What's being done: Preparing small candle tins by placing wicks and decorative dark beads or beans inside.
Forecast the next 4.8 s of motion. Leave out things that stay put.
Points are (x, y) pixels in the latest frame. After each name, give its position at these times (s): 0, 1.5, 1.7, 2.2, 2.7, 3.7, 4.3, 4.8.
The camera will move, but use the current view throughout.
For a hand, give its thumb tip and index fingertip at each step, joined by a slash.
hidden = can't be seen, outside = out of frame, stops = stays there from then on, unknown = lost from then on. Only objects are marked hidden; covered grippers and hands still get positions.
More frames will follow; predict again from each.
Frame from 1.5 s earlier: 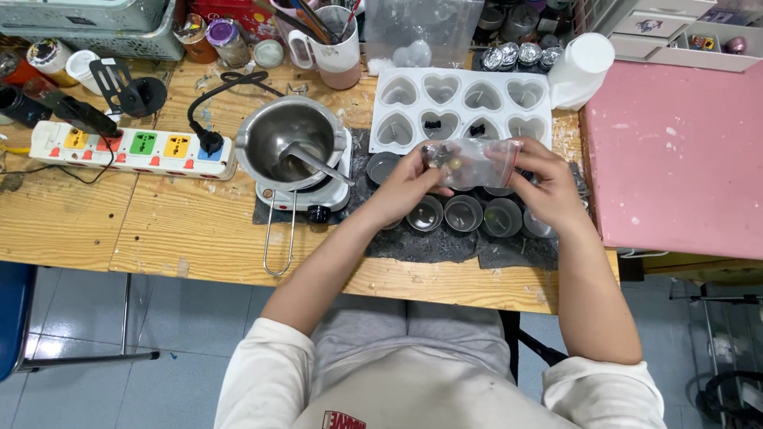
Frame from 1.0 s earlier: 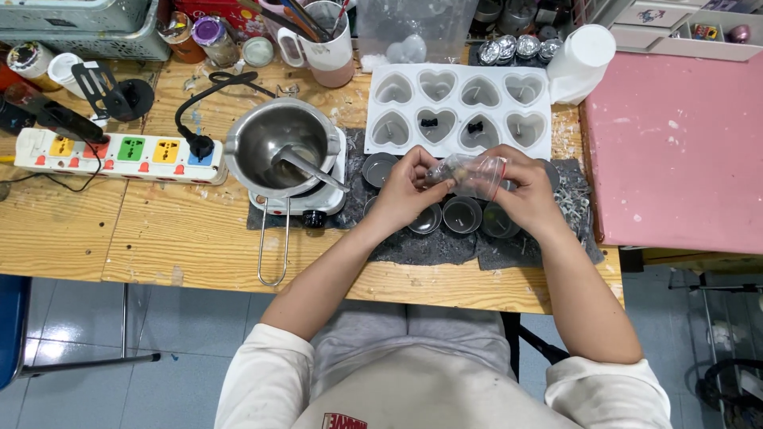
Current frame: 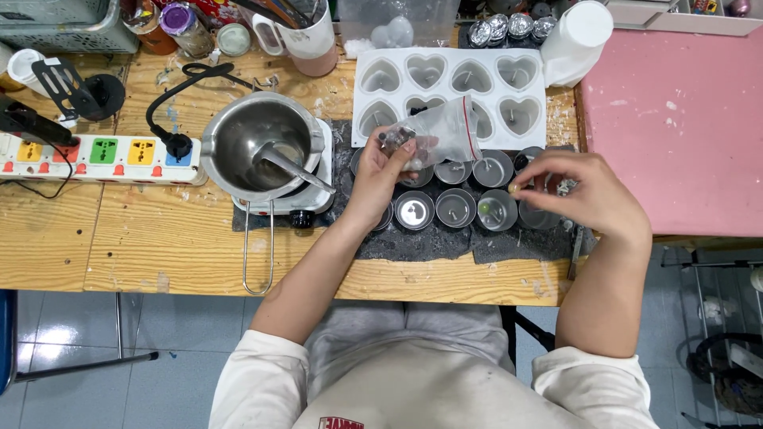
clear zip bag of beads: (434, 135) (461, 171) (466, 176) (471, 180) (445, 145) (432, 156) (433, 162) (446, 156)
small gold bead: (514, 188) hidden hidden hidden (499, 203) stops
small black decorative piece: hidden hidden hidden hidden (518, 147) (492, 164) stops
left hand: (409, 144)/(407, 135) (432, 166)/(439, 161) (431, 166)/(446, 164) (448, 183)/(450, 166) (408, 144)/(420, 136) (417, 154)/(414, 144) (411, 150)/(418, 151) (424, 169)/(415, 162)
right hand: (523, 198)/(519, 183) (487, 185)/(476, 165) (480, 186)/(470, 169) (472, 187)/(472, 172) (534, 146)/(537, 142) (551, 137)/(556, 130) (559, 135)/(564, 134) (609, 204)/(614, 207)

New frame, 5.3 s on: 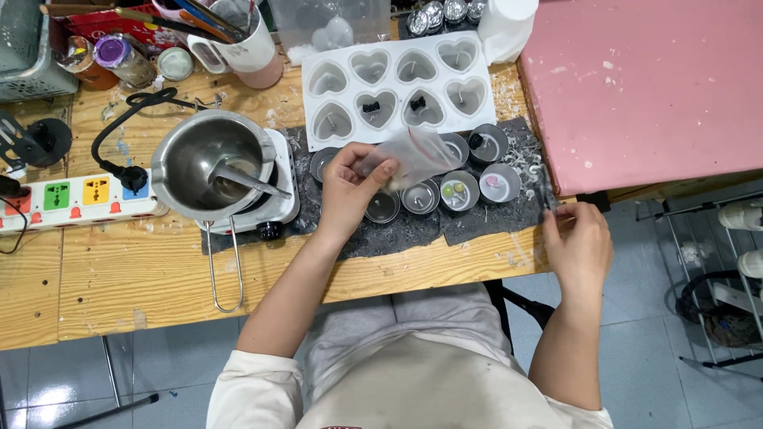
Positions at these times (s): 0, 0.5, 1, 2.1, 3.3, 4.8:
clear zip bag of beads: (409, 156) (436, 134) (516, 84) (508, 73) stops
metal tweezers: (547, 194) (551, 168) (551, 198) (559, 195) (586, 154) (484, 126)
left hand: (389, 165)/(382, 157) (418, 153)/(409, 147) (504, 91)/(498, 87) (520, 155)/(530, 147) (433, 139)/(436, 123) (415, 174)/(428, 141)
right hand: (549, 213)/(562, 215) (554, 186)/(568, 176) (543, 191)/(551, 186) (552, 199)/(558, 195) (581, 148)/(575, 149) (470, 133)/(482, 124)

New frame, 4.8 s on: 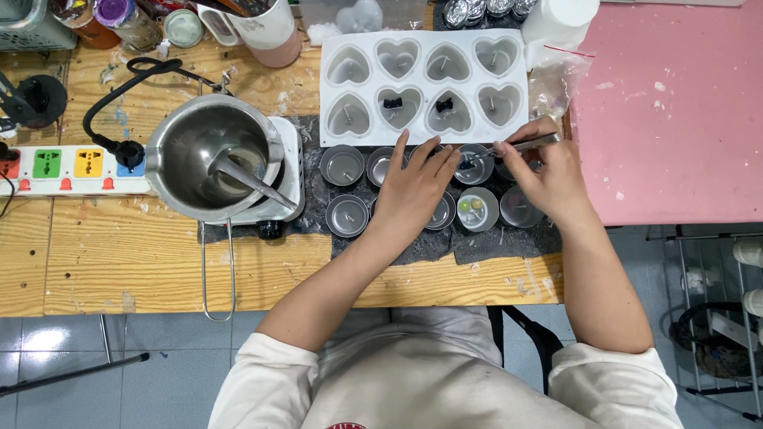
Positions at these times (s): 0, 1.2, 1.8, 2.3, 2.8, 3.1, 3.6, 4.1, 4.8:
metal tweezers: (519, 145) (503, 153) (518, 149) (540, 134) (612, 140) (639, 193) (615, 192) (555, 164) (519, 148)
small black decorative piece: (466, 164) (466, 164) (468, 159) (501, 155) hidden hidden hidden hidden hidden
left hand: (434, 184)/(453, 151) (433, 184)/(450, 155) (434, 184)/(449, 154) (427, 182)/(455, 136) stops
right hand: (500, 148)/(514, 140) (486, 163)/(498, 152) (499, 152)/(509, 146) (516, 137)/(531, 134) (594, 128)/(610, 132) (623, 176)/(644, 186) (597, 184)/(614, 185) (532, 161)/(549, 160) (496, 146)/(511, 148)

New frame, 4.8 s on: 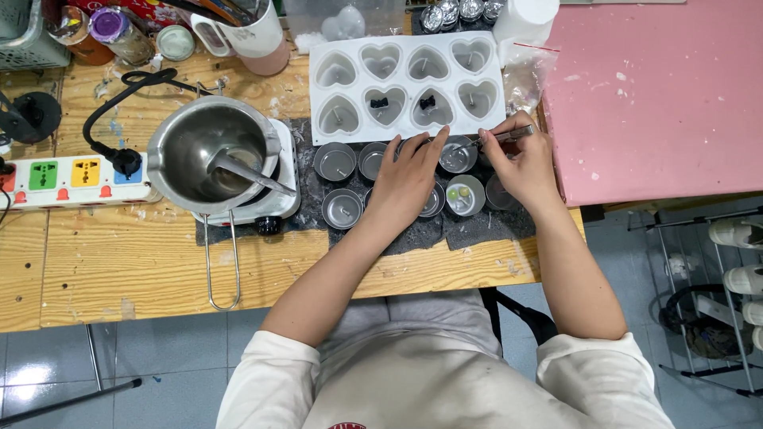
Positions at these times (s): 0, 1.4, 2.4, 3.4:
metal tweezers: (503, 136) (508, 137) (498, 127) (522, 131)
left hand: (428, 179)/(444, 127) (443, 173)/(444, 135) (444, 173)/(444, 140) (429, 170)/(442, 132)
right hand: (482, 136)/(495, 137) (486, 138)/(499, 138) (476, 134)/(487, 129) (499, 133)/(512, 132)

